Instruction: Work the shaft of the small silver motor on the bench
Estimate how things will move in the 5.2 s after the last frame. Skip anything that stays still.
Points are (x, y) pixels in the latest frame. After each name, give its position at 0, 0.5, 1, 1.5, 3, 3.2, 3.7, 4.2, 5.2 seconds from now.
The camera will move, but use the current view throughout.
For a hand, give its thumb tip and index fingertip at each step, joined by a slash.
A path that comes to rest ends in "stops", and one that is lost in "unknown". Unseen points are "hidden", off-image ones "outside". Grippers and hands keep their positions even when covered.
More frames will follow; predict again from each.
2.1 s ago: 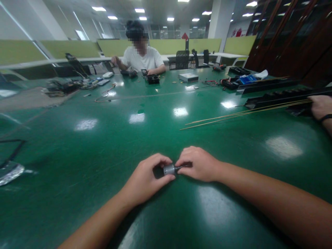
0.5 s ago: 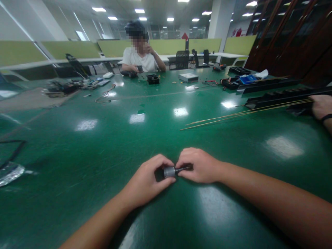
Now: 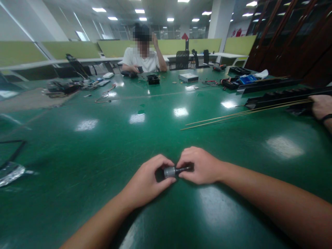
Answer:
small dark metal ring fitting: (179, 170) (195, 164) (193, 165) (178, 170) (179, 169) (179, 170) (178, 169) (178, 170) (194, 164)
right hand: (181, 175)/(179, 172) (195, 168)/(194, 167) (194, 170)/(193, 168) (180, 175)/(179, 172) (180, 176)/(178, 171) (180, 176)/(179, 172) (179, 175)/(178, 172) (180, 176)/(178, 173) (196, 168)/(196, 167)

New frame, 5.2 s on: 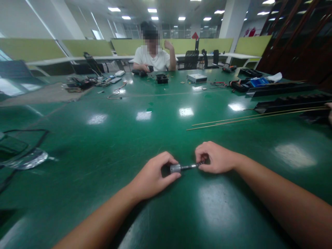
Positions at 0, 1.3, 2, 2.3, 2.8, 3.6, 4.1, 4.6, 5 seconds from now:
small dark metal ring fitting: (199, 164) (184, 167) (184, 166) (184, 167) (184, 166) (202, 160) (191, 163) (183, 166) (183, 167)
right hand: (201, 168)/(200, 167) (184, 172)/(183, 169) (186, 170)/(183, 167) (185, 170)/(183, 168) (186, 170)/(184, 167) (203, 164)/(201, 161) (190, 171)/(189, 167) (184, 171)/(181, 167) (184, 172)/(182, 168)

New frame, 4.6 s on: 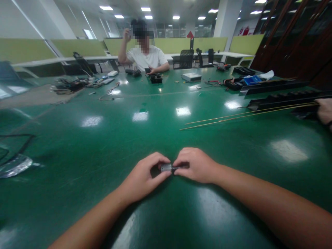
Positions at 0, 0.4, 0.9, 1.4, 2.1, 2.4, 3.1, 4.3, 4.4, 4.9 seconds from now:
small dark metal ring fitting: (174, 168) (175, 169) (175, 169) (184, 167) (192, 163) (185, 165) (175, 169) (179, 168) (181, 168) (193, 162)
right hand: (175, 173)/(173, 169) (176, 174)/(173, 170) (177, 174)/(174, 170) (186, 171)/(186, 170) (193, 168)/(191, 166) (184, 170)/(184, 169) (175, 173)/(173, 171) (182, 172)/(181, 171) (184, 171)/(183, 170) (194, 164)/(194, 164)

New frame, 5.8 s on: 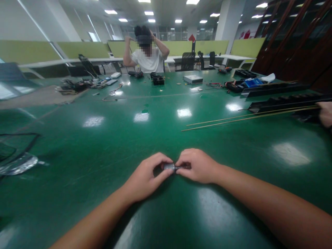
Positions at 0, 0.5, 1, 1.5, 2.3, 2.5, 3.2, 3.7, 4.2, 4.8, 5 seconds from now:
small dark metal ring fitting: (177, 167) (177, 168) (176, 169) (177, 170) (182, 169) (183, 168) (191, 156) (185, 158) (184, 158) (176, 163) (177, 162)
left hand: (172, 170)/(174, 166) (172, 171)/(174, 168) (170, 177)/(173, 169) (171, 176)/(172, 170) (171, 177)/(172, 170) (170, 177)/(171, 171) (167, 169)/(168, 162) (168, 169)/(168, 163) (167, 169)/(168, 162) (170, 170)/(171, 164) (173, 170)/(172, 165)
right hand: (177, 172)/(177, 170) (177, 174)/(177, 171) (178, 174)/(176, 172) (180, 174)/(178, 172) (184, 173)/(184, 172) (185, 173)/(185, 171) (193, 159)/(191, 158) (184, 163)/(184, 161) (183, 163)/(180, 160) (176, 165)/(176, 163) (176, 165)/(176, 164)

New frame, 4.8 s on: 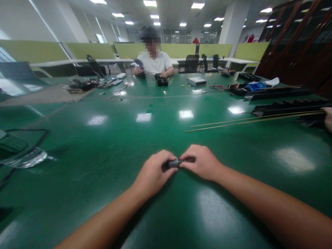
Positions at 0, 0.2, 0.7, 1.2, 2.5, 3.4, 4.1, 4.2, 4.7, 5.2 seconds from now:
small dark metal ring fitting: (181, 162) (181, 161) (181, 162) (181, 162) (197, 152) (188, 160) (182, 162) stops
right hand: (181, 165)/(180, 162) (181, 165)/(181, 163) (183, 165)/(182, 163) (182, 167)/(180, 165) (197, 154)/(196, 153) (187, 165)/(184, 160) (182, 165)/(181, 164) stops

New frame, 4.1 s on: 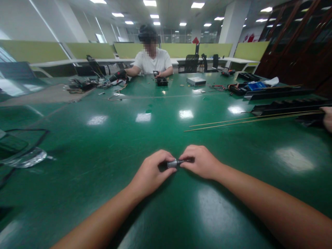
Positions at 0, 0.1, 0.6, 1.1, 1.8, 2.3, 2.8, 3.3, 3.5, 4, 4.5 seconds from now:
small dark metal ring fitting: (181, 162) (180, 163) (180, 162) (180, 163) (181, 163) (185, 159) (193, 150) (185, 160) (181, 163) stops
left hand: (175, 169)/(175, 165) (176, 168)/(176, 166) (175, 168)/(176, 164) (174, 168)/(176, 164) (174, 168)/(175, 164) (169, 165)/(171, 161) (169, 164)/(169, 159) (172, 167)/(173, 162) (177, 171)/(178, 164) stops
right hand: (181, 165)/(179, 163) (181, 165)/(179, 163) (180, 166)/(179, 164) (180, 167)/(178, 165) (182, 167)/(181, 165) (185, 162)/(183, 161) (193, 154)/(192, 152) (184, 164)/(182, 162) (181, 167)/(178, 165) stops

